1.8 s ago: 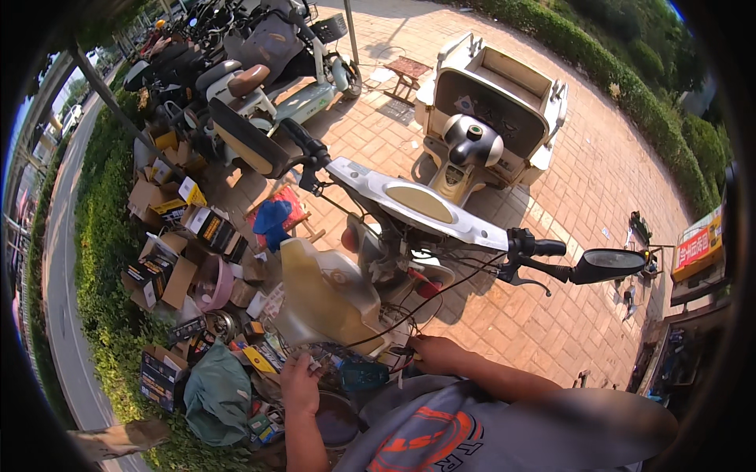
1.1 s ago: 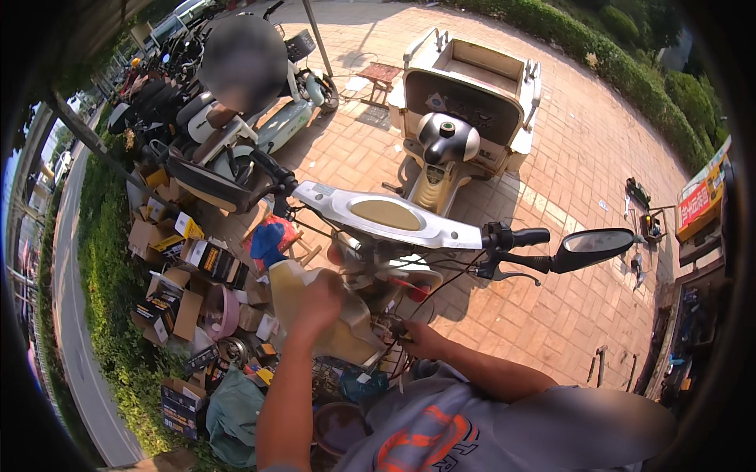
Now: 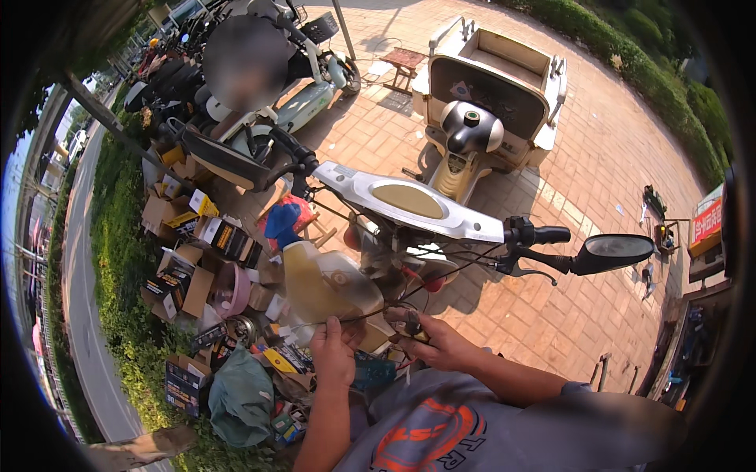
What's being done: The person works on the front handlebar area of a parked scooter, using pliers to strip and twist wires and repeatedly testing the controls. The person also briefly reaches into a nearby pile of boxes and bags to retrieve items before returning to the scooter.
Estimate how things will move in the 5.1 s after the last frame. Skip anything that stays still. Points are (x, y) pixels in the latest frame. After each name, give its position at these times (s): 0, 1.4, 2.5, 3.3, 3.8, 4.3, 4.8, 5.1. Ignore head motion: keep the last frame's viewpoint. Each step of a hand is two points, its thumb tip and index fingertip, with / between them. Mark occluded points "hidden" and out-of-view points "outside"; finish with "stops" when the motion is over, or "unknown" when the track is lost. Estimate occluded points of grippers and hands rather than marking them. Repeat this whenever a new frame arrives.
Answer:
yellow and black pliers: (410, 330) (390, 338) (395, 342) (396, 342) (393, 345) (398, 343) stops
thin black cable: (380, 310) (370, 316) (409, 298) (411, 293) (410, 297) (411, 297) (412, 299) (415, 302)
left hand: (333, 317)/(343, 313) (337, 330)/(346, 317) (363, 317)/(384, 303) (363, 316)/(385, 301) (364, 320)/(383, 302) (369, 317)/(389, 297) (377, 320)/(393, 298) (370, 316)/(394, 301)
right hand: (404, 347)/(396, 319) (379, 359)/(388, 355) (389, 357)/(392, 355) (385, 360)/(394, 369) (386, 366)/(393, 374) (391, 356)/(399, 371) stops

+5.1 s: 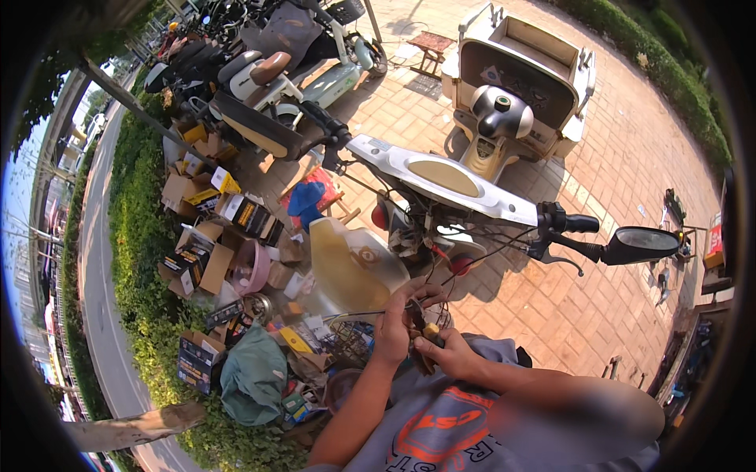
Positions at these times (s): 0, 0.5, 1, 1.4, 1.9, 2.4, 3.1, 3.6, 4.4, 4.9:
yellow and black pliers: (425, 329) (466, 314) (477, 296) (478, 294) (481, 298) (528, 308) (506, 325) (519, 330) (529, 309) (518, 311)
thin black cable: (444, 283) (434, 294) (450, 311) (444, 323) (449, 321) (496, 293) (515, 287) (528, 290) (536, 274) (524, 276)
left hand: (398, 295)/(422, 281) (378, 299)/(411, 283) (400, 323)/(426, 312) (379, 349)/(383, 360) (402, 353)/(402, 355) (477, 328)/(484, 313) (489, 321)/(493, 307) (509, 327)/(512, 315) (513, 310)/(513, 297) (469, 286)/(477, 284)
right hand: (416, 342)/(421, 358) (449, 330)/(450, 318) (460, 316)/(457, 307) (465, 314)/(463, 307) (464, 320)/(463, 313) (516, 331)/(513, 319) (510, 348)/(519, 330) (522, 355)/(533, 339) (545, 330)/(546, 312) (530, 334)/(535, 313)

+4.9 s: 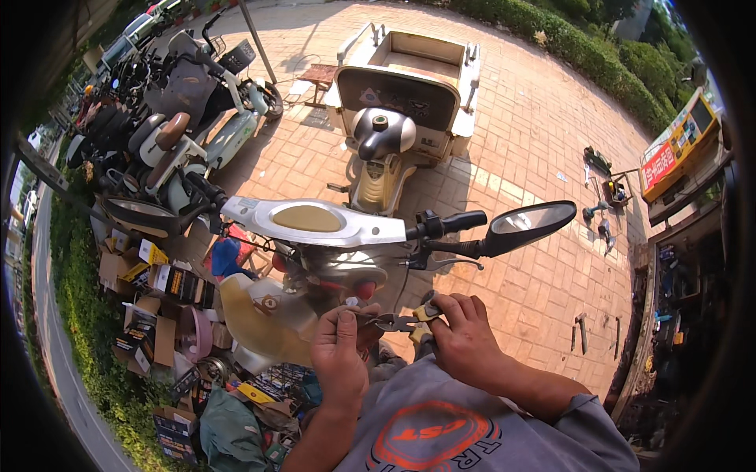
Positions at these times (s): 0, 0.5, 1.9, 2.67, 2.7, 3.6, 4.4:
yellow and black pliers: (415, 322) (405, 321) (420, 306) (398, 331) (398, 331) (402, 337) (436, 286)
thin black cable: (400, 291) (395, 295) (362, 320) (360, 312) (360, 312) (363, 313) (384, 333)
left hand: (345, 314)/(355, 310) (338, 318)/(349, 315) (385, 326)/(379, 328) (362, 327)/(360, 324) (362, 327)/(360, 324) (367, 333)/(367, 326) (392, 342)/(375, 351)
right hand: (435, 340)/(432, 320) (429, 332)/(427, 319) (413, 335)/(420, 321) (402, 353)/(405, 334) (403, 353)/(405, 333) (405, 360)/(405, 344) (414, 319)/(419, 320)

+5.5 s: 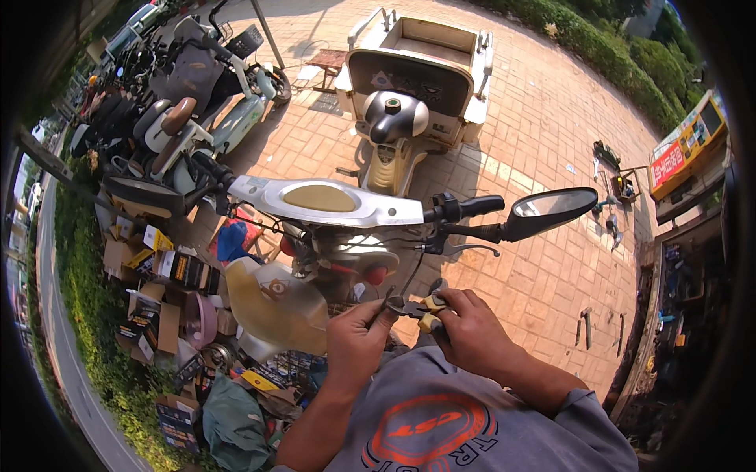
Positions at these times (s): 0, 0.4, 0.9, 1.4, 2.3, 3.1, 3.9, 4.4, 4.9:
yellow and black pliers: (423, 310) (425, 317) (426, 317) (450, 288) (426, 270) (388, 293) (377, 287) (397, 319) (401, 324)
thin black cable: (403, 290) (391, 299) (389, 303) (404, 312) (407, 311) (363, 326) (357, 313) (408, 280) (407, 283)
left hand: (395, 310)/(394, 303) (400, 314)/(402, 310) (420, 312)/(384, 330) (402, 328)/(396, 340) (408, 325)/(407, 316) (365, 339)/(370, 330) (350, 325)/(349, 315) (357, 329)/(358, 321) (361, 332)/(361, 325)
right hand: (438, 332)/(440, 313) (431, 339)/(436, 322) (422, 342)/(427, 324) (433, 311)/(432, 306) (418, 314)/(408, 298) (369, 332)/(367, 318) (369, 315)/(367, 308) (413, 335)/(407, 317) (414, 341)/(408, 324)

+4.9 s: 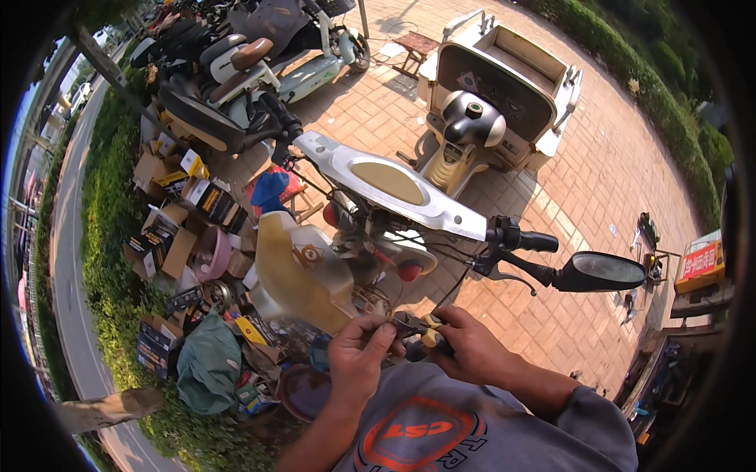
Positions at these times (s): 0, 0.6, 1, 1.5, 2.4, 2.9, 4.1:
yellow and black pliers: (425, 330) (424, 332) (423, 332) (421, 337) (440, 318) (428, 319) (421, 324)
thin black cable: (449, 294) (447, 295) (443, 297) (439, 303) (447, 287) (441, 290) (433, 297)
right hand: (431, 351)/(431, 332) (427, 352)/(428, 333) (425, 351)/(425, 331) (421, 365)/(420, 349) (445, 339)/(443, 322) (442, 336)/(443, 321) (434, 343)/(435, 325)

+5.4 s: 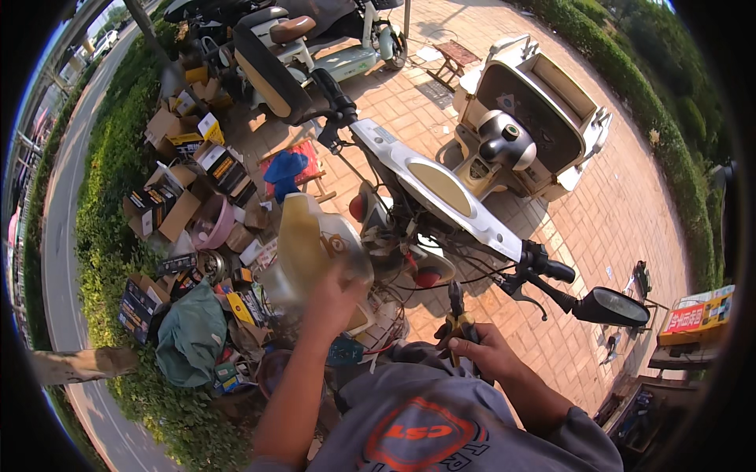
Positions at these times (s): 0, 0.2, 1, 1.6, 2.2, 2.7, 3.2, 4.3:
yellow and black pliers: (459, 323) (457, 329) (407, 272) (402, 269) (415, 283) (436, 301) (450, 304) (437, 323)
bundle of colored wires: (387, 323) (387, 323) (404, 325) (377, 329) (386, 320) (409, 312) (413, 316) (445, 318)
left hand: (361, 281)/(350, 259) (369, 253)/(363, 235) (387, 299)/(392, 305) (352, 352)/(360, 358) (361, 290)/(352, 279) (376, 272)/(369, 261) (383, 298)/(388, 294) (402, 317)/(409, 312)
right hand: (449, 345)/(442, 343) (447, 351)/(442, 346) (386, 284)/(389, 282) (381, 283)/(385, 281) (396, 302)/(401, 296) (417, 316)/(422, 312) (426, 318)/(431, 311) (418, 341)/(418, 330)

